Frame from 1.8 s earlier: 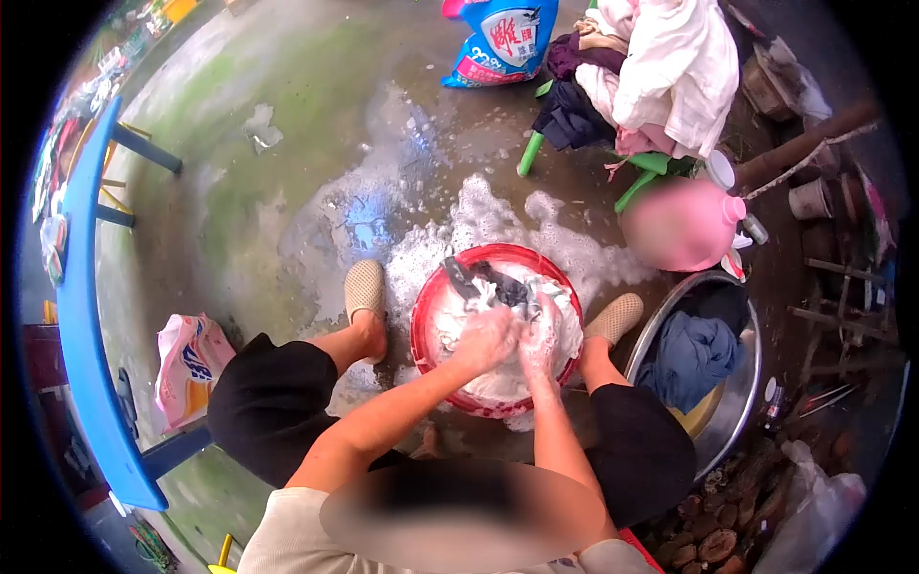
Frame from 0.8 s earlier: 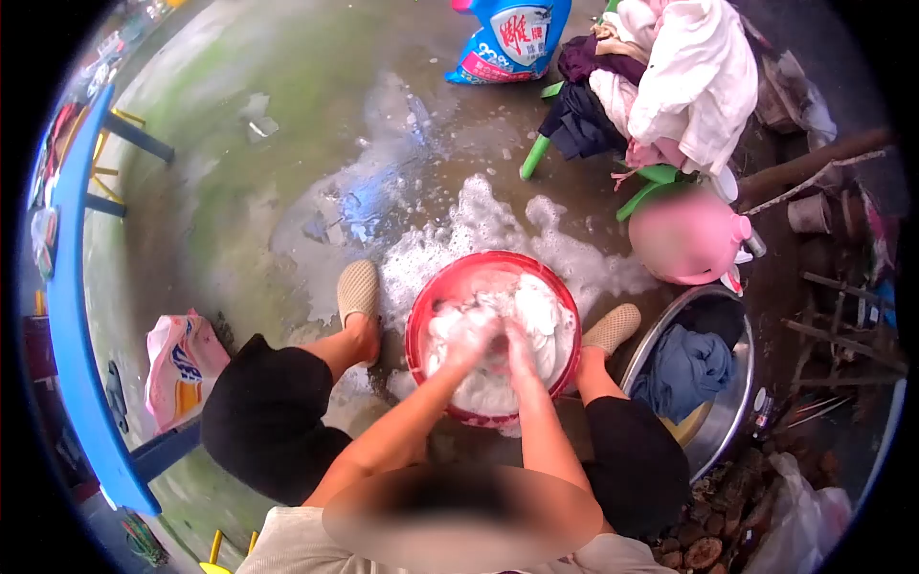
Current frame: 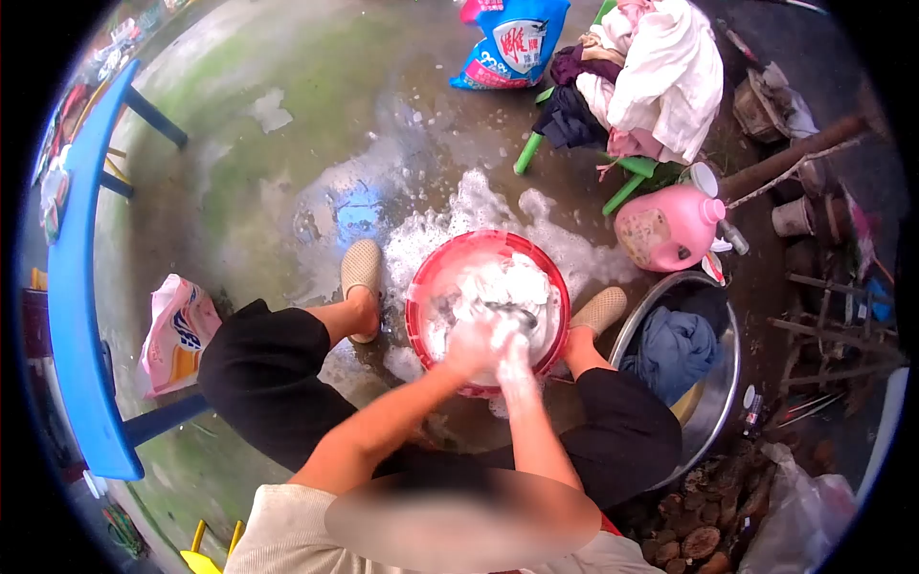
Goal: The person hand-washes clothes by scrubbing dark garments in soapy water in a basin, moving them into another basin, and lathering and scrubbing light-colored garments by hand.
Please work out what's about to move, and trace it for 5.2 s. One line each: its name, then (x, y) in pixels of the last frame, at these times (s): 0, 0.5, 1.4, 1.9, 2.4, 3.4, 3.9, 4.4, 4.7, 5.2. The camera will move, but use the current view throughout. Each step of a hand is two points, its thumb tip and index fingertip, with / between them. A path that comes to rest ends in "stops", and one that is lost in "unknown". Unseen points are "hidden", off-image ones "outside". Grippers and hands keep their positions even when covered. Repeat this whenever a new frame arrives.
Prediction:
white garment with dark print: (495, 309) (489, 304) (498, 311) (497, 318) (496, 312) (495, 310) (542, 337) (490, 327) (487, 307) (492, 305)
left hand: (506, 332)/(490, 319) (471, 312)/(470, 284) (526, 324)/(520, 321) (527, 352)/(521, 330) (471, 309)/(465, 281) (461, 324)/(454, 291) (486, 282)/(496, 265) (465, 365)/(465, 334) (459, 358)/(462, 329) (455, 339)/(450, 332)
right hand: (502, 320)/(493, 316) (481, 297)/(485, 272) (529, 304)/(514, 297) (524, 317)/(512, 310) (512, 307)/(530, 288) (518, 306)/(519, 292) (633, 313)/(588, 288) (522, 338)/(539, 323) (476, 354)/(489, 317) (519, 296)/(526, 296)

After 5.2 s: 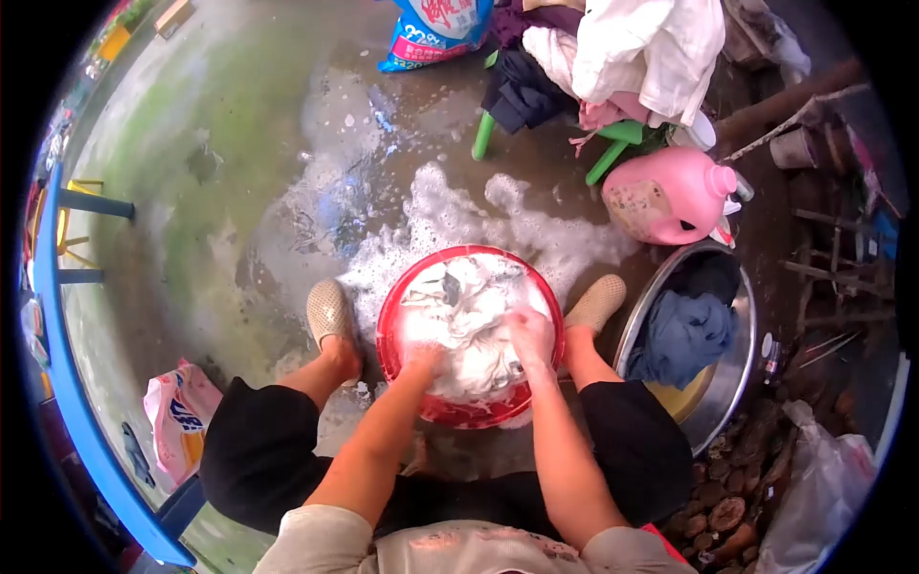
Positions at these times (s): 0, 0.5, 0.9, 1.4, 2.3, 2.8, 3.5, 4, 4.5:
white garment with dark print: (472, 327) (471, 339) (473, 328) (465, 339) (474, 360) (478, 362) (465, 341) (474, 344) (514, 406)
left hand: (442, 367)/(436, 357) (427, 311)/(403, 298) (457, 375)/(448, 345) (451, 340)/(439, 312) (478, 396)/(451, 370) (489, 393)/(474, 364) (451, 359)/(452, 339) (462, 365)/(451, 316) (447, 359)/(443, 315)
right hand: (498, 321)/(508, 313) (449, 361)/(455, 337) (473, 373)/(487, 339) (482, 339)/(487, 337) (487, 369)/(468, 350) (496, 348)/(471, 336) (487, 344)/(491, 336) (479, 333)/(484, 317) (608, 460)/(595, 423)

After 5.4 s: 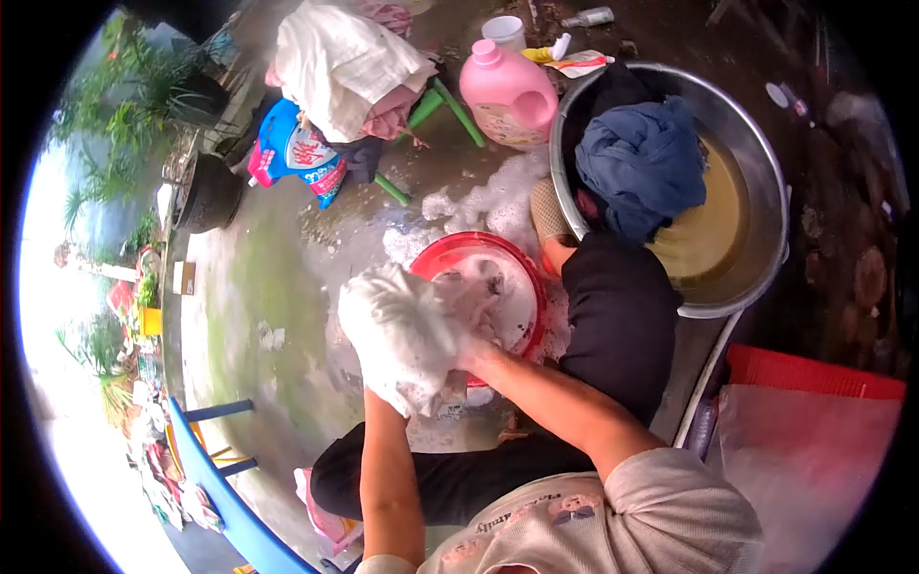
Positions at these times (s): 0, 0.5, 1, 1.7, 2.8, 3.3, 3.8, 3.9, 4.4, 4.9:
white garment with dark print: (406, 333) (397, 333) (339, 344) (418, 321) (480, 316) (428, 307) (476, 321) (448, 314) (450, 319) (433, 326)
right hand: (407, 306)/(388, 310) (450, 288)/(442, 294) (428, 301)/(420, 300) (384, 390)/(386, 383) (466, 266)/(478, 282) (407, 307)/(407, 287) (466, 308)/(456, 305) (452, 317)/(442, 311) (445, 323)/(442, 312) (449, 273)/(436, 276)

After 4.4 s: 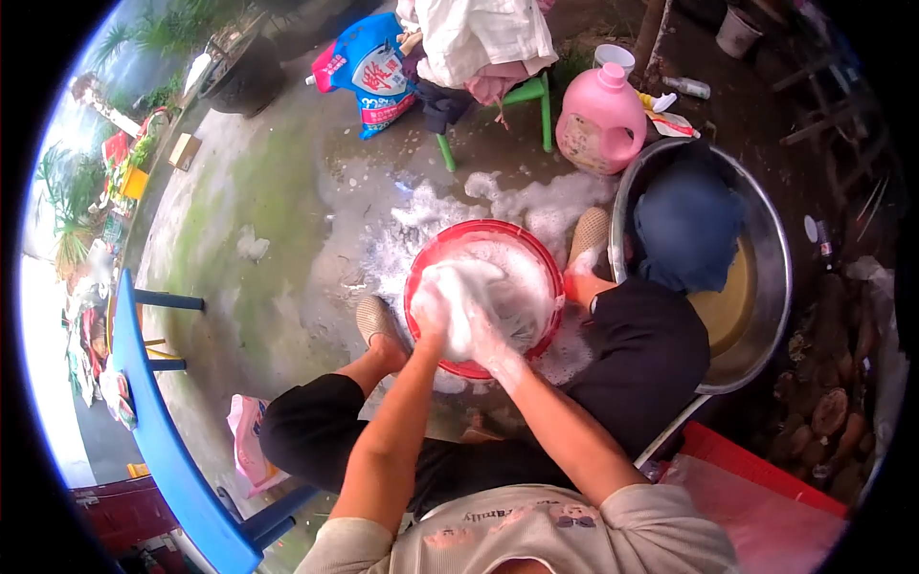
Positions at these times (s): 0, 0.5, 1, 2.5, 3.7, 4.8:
white garment with dark print: (467, 301) (460, 303) (474, 301) (498, 324) (491, 279) (404, 309)
left hand: (448, 291)/(444, 288) (414, 302)/(419, 299) (457, 310)/(452, 289) (480, 293)/(479, 278) (477, 312)/(465, 284) unknown
right hand: (463, 304)/(460, 291) (503, 260)/(483, 256) (496, 270)/(482, 257) (509, 300)/(518, 306) (494, 299)/(504, 264) (383, 301)/(379, 275)

